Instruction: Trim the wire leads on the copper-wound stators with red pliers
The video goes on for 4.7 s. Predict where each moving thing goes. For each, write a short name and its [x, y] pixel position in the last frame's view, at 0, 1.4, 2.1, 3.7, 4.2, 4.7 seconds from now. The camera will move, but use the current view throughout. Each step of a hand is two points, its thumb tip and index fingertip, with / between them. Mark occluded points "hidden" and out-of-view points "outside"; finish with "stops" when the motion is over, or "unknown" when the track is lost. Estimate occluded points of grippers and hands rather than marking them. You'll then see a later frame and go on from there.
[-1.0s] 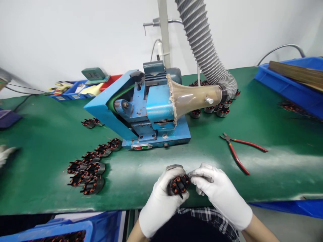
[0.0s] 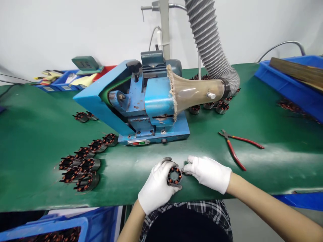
red-handled cutting pliers: [235, 143] [205, 190] [204, 190] [256, 139] stops
left hand: [177, 185]/[178, 168] [183, 173]/[188, 173] [179, 175]/[184, 176] unknown
right hand: [192, 173]/[188, 177] [203, 197]/[202, 196] [196, 191]/[197, 194] [204, 111]/[205, 106] unknown

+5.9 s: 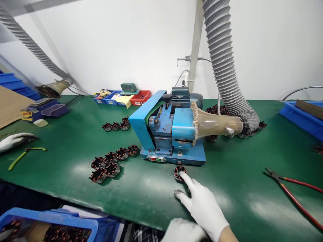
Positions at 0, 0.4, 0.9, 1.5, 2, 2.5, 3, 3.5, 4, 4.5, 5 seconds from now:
copper-wound stator: [180, 173] [192, 195] [193, 195] [190, 197] [188, 199] [188, 199] [188, 200] [188, 199] [187, 199] [187, 200] [192, 200]
right hand: [181, 192]/[180, 176] [203, 207]/[196, 196] [198, 201]/[198, 193] [201, 185]/[205, 196] [193, 191]/[191, 195] [215, 182]/[209, 176] [217, 175]/[216, 174] [199, 203]/[198, 210] [200, 196]/[189, 188] [220, 206]/[209, 189] [200, 201]/[198, 208]

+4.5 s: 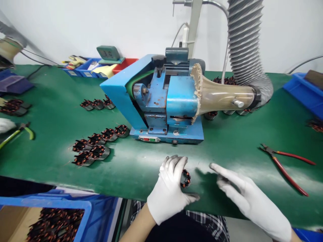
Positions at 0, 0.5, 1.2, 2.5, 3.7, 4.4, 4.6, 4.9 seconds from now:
red-handled cutting pliers: [281, 161] [281, 161] [281, 161] [281, 161] [281, 161] [280, 161] [269, 170] [221, 211]
copper-wound stator: [183, 178] [188, 177] [189, 178] [195, 195] [190, 186] [190, 180] stops
left hand: [195, 195]/[186, 158] [189, 183]/[193, 174] [191, 179]/[195, 180] [192, 206]/[205, 198] [182, 189]/[192, 177] [195, 182]/[200, 182] [193, 181]/[198, 183] [194, 181]/[197, 183]
right hand: [216, 182]/[206, 167] [196, 178]/[194, 184] [214, 177]/[210, 170] [209, 182]/[204, 188] [198, 183]/[198, 189] [270, 158]/[282, 155] [260, 173]/[265, 169] [222, 219]/[214, 207]

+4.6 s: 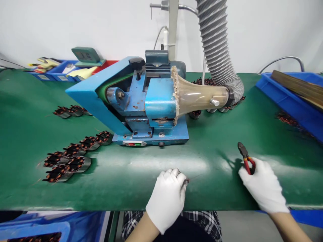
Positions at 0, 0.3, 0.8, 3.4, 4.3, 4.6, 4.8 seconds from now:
red-handled cutting pliers: [248, 162] [208, 207] [204, 204] [251, 157] stops
copper-wound stator: [177, 183] [177, 186] [177, 186] [222, 113] stops
copper-wound stator: [80, 164] [80, 164] [80, 164] [156, 178] [170, 177] [170, 176] [170, 179]
left hand: [181, 182]/[185, 184] [181, 182]/[185, 183] [181, 183]/[185, 184] [142, 190]/[154, 177] [175, 187]/[165, 165] [172, 185]/[163, 158] [174, 186]/[171, 165]
right hand: [241, 165]/[245, 161] [209, 216]/[203, 204] [200, 209]/[197, 207] [190, 168]/[186, 160] [187, 168]/[185, 161] [168, 169]/[167, 171] [191, 160]/[189, 163]

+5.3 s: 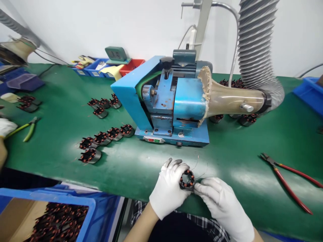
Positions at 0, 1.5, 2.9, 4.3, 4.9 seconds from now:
copper-wound stator: [187, 180] [189, 180] [191, 182] [200, 195] [190, 185]
left hand: [188, 186]/[190, 169] [194, 183]/[197, 184] [192, 195]/[192, 169] [194, 196]/[203, 184] [187, 192]/[195, 178]
right hand: [200, 188]/[194, 188] [216, 174]/[212, 172] [217, 184]/[200, 176] [214, 187]/[212, 194] [202, 184]/[202, 191]

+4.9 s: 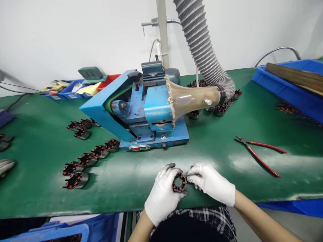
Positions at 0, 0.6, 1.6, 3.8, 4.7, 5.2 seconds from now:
red-handled cutting pliers: [255, 149] [253, 146] [209, 199] hidden [245, 156] [245, 156]
copper-wound stator: [178, 182] [181, 177] [180, 177] hidden [204, 114] [204, 114]
copper-wound stator: [76, 180] [76, 180] [76, 180] [137, 178] [177, 174] [172, 177]
left hand: [179, 189]/[182, 174] [187, 180]/[191, 177] [187, 178]/[190, 180] [145, 187]/[140, 174] [185, 180]/[176, 163] [172, 189]/[169, 166]
right hand: [188, 177]/[189, 184] [246, 147]/[257, 139] [202, 196]/[200, 196] [178, 176]/[174, 169] [214, 155]/[210, 154] [183, 186]/[177, 175]

